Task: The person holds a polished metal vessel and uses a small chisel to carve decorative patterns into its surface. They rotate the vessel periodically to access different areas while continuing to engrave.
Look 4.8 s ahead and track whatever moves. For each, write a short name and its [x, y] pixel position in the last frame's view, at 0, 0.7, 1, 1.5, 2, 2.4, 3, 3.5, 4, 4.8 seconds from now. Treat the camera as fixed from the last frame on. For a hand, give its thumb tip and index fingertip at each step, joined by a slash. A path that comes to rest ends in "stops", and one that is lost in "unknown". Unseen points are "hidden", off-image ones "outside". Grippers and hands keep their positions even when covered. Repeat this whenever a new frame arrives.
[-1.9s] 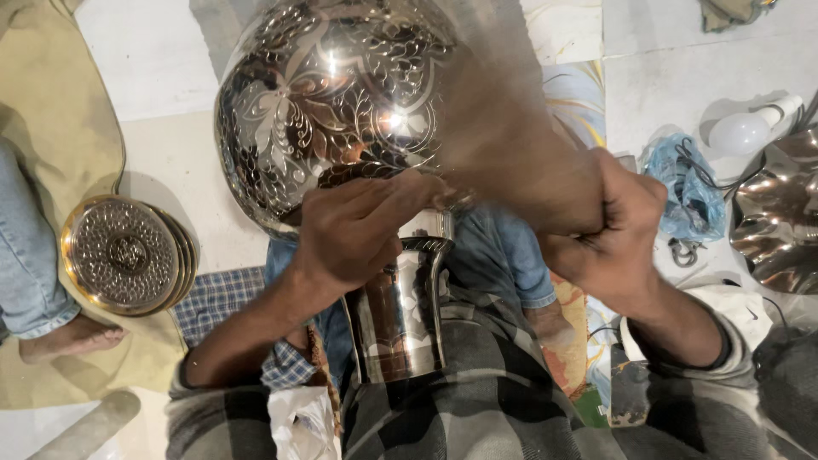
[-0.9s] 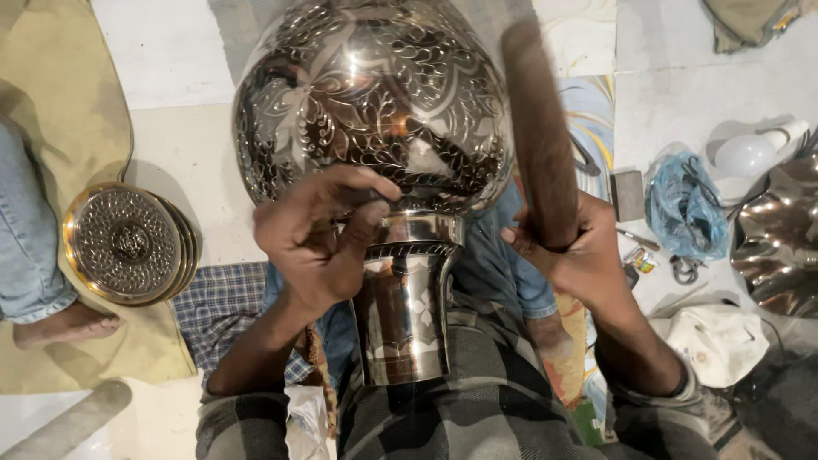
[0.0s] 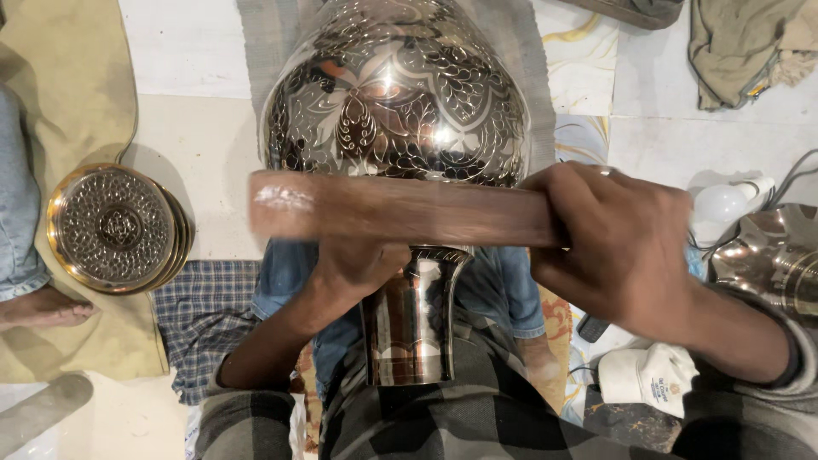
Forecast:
wooden mallet stick: [428, 212] [493, 205] [475, 194] [428, 173] [419, 193] [452, 216] [414, 195] [364, 161] [374, 198] [405, 201]
left hand: [410, 245]/[408, 197] [407, 225]/[431, 217] [378, 216]/[389, 201] [372, 217]/[373, 195] [361, 221]/[375, 207] [385, 225]/[396, 198] [372, 209]/[377, 212] [340, 205]/[334, 195] [328, 231]/[333, 231] [341, 231]/[348, 215]
right hand: [547, 238]/[546, 197] [549, 246]/[560, 214] [552, 249]/[554, 206] [511, 226]/[509, 184] [523, 201]/[541, 190] [509, 236]/[511, 191] [518, 228]/[528, 188] [484, 201]/[470, 155] [431, 183]/[435, 168] [509, 184]/[504, 181]

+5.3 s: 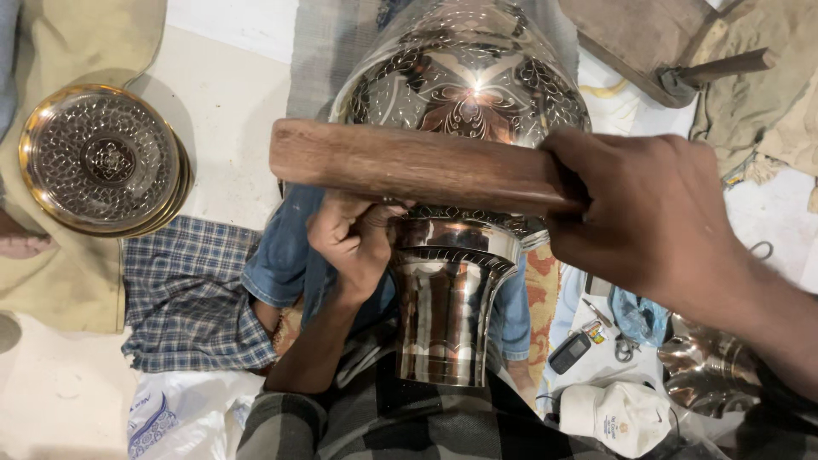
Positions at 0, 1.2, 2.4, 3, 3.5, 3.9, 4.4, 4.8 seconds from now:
wooden mallet stick: [460, 172] [428, 229] [416, 175] [378, 197] [428, 213] [412, 206] [416, 175] [676, 194]
small metal chisel: [387, 204] hidden [363, 219] hidden hidden hidden [326, 211] [289, 217]
left hand: [382, 197]/[380, 198] [401, 228]/[399, 206] [376, 228]/[361, 204] [360, 221]/[361, 209] [386, 247]/[383, 201] [372, 232]/[364, 239] [328, 213]/[321, 203] [307, 190]/[305, 177]
right hand: [563, 211]/[578, 195] [534, 212]/[533, 218] [515, 188]/[509, 166] [404, 178]/[402, 154] [470, 201]/[489, 192] [474, 186]/[482, 186] [496, 184]/[500, 184] [596, 196]/[612, 199]

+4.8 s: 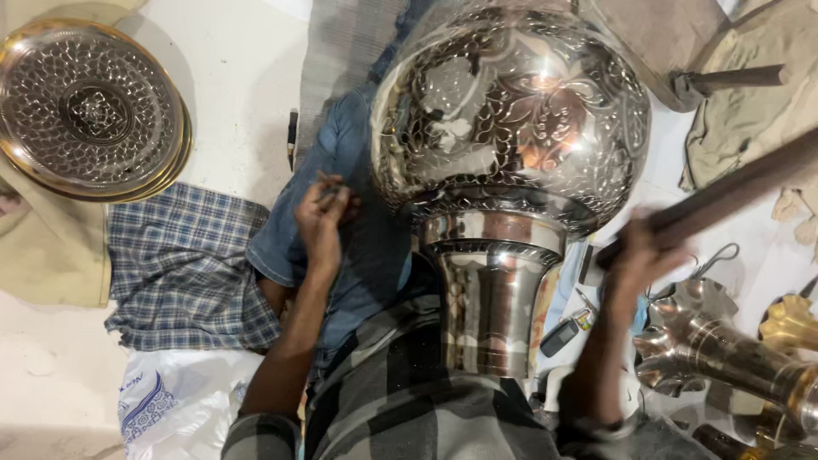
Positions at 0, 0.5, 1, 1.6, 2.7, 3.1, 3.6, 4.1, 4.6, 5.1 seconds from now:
engraved polished metal vase: [506, 153] [506, 153] [506, 153] [506, 153] [533, 192] [532, 190] [518, 191] [512, 189] stops
wooden mallet stick: [716, 202] [549, 267] [569, 245] [565, 255] [566, 274] stops
small metal chisel: [327, 197] [352, 192] [395, 265] [347, 195] hidden hidden hidden hidden hidden hidden
dark metal divider compass: hidden [584, 224] [584, 224] [584, 224] [557, 333] [550, 358] [591, 336] [555, 358] [561, 354] [564, 354]
left hand: [350, 169]/[345, 154] [355, 160]/[363, 165] [392, 243]/[405, 248] [366, 169]/[370, 151] [573, 325]/[563, 253] [562, 320]/[584, 246] [537, 338]/[469, 256] [547, 319]/[567, 251] [549, 315]/[567, 245] [549, 312]/[567, 244]
right hand: [641, 197]/[654, 201] [532, 259]/[548, 254] [560, 242]/[589, 233] [590, 257]/[594, 259] [581, 340]/[593, 292] [591, 354]/[614, 304] [630, 332]/[638, 285] [590, 347]/[619, 308] [601, 347]/[614, 295] [602, 341]/[613, 289]

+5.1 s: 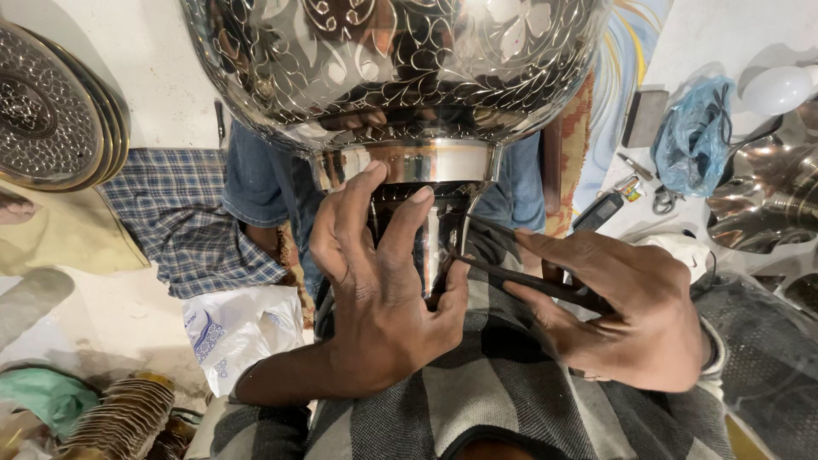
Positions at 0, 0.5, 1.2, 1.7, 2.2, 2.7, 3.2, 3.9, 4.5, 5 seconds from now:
engraved polished metal vase: [401, 96] [398, 96] [400, 91] [397, 90] [395, 94] [398, 96] [397, 100] [399, 105] [392, 108] [393, 111]
dark metal divider compass: [537, 271] [512, 259] [503, 278] [530, 296] [530, 297] [543, 297] [552, 296] [559, 252] [562, 235] [552, 247]
left hand: [453, 262]/[421, 194] [457, 274]/[415, 219] [460, 279]/[423, 251] [434, 281]/[422, 254] [423, 282]/[394, 254] [420, 276]/[382, 254] [418, 282]/[378, 252] [404, 285]/[364, 250] stops
right hand: [518, 293]/[526, 227] [516, 294]/[498, 256] [674, 420]/[614, 383] [638, 373]/[534, 335] [638, 349]/[538, 326] [664, 384]/[544, 315] [672, 342]/[546, 325] [665, 255]/[553, 279] [654, 222]/[539, 270] [641, 231]/[532, 282]

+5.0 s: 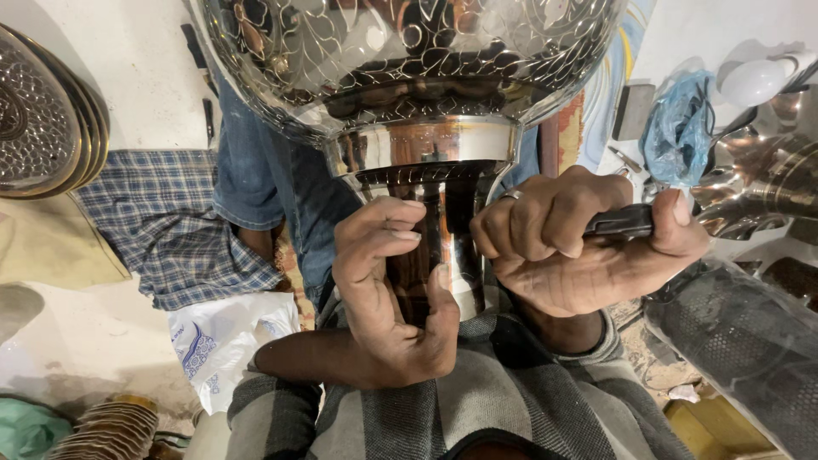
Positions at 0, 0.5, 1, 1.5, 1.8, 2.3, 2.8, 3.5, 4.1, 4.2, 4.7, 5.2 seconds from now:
engraved polished metal vase: [415, 92] [414, 90] [418, 83] [429, 77] [434, 80] [443, 78] [449, 68] [427, 77] stops
dark metal divider compass: [588, 225] [580, 226] [576, 210] [599, 199] [605, 267] [571, 267] [567, 264] [572, 245] [568, 244] [568, 244] [566, 245] [559, 246]
left hand: [438, 275]/[399, 233] [437, 271]/[400, 232] [438, 268]/[398, 229] [450, 259]/[420, 232] [487, 264]/[466, 222] [490, 252]/[479, 196] [508, 239]/[500, 172] [493, 248]/[488, 194] [492, 247]/[492, 183] [490, 248]/[490, 182] [492, 246]/[491, 179] [489, 255]/[482, 191]
right hand: [692, 197]/[574, 260] [663, 195]/[562, 264] [663, 166]/[565, 245] [684, 174]/[578, 224] [700, 263]/[607, 291] [682, 273]/[598, 294] [582, 257]/[569, 228] [554, 259]/[573, 226] [553, 265]/[569, 219] [551, 262]/[568, 218] [547, 262]/[570, 220] [551, 279]/[551, 244]

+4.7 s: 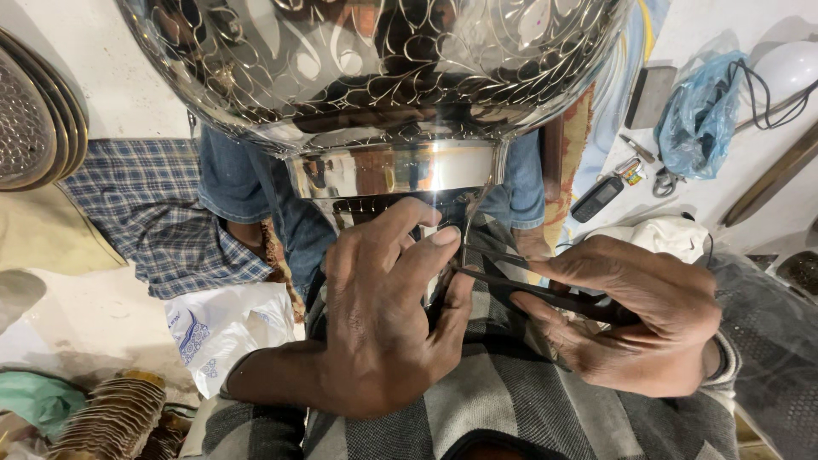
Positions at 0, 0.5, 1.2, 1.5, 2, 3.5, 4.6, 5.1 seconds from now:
engraved polished metal vase: [383, 100] [385, 104] [356, 116] [347, 99] [355, 85] stops
dark metal divider compass: [543, 282] [537, 283] [478, 283] [473, 260] [533, 284] [528, 290] [521, 245] [540, 291]
left hand: [462, 281]/[448, 230] [459, 290]/[443, 236] [355, 286]/[276, 246] [347, 280]/[278, 240] [354, 282]/[287, 242] [450, 287]/[412, 224] [347, 312]/[325, 273] [353, 317]/[336, 285]
right hand: [523, 298]/[549, 257] [525, 319]/[528, 281] [550, 341]/[545, 274] [540, 274]/[524, 252] [540, 288]/[528, 267] [537, 311]/[524, 263] [533, 249]/[508, 232] [517, 302]/[500, 280]

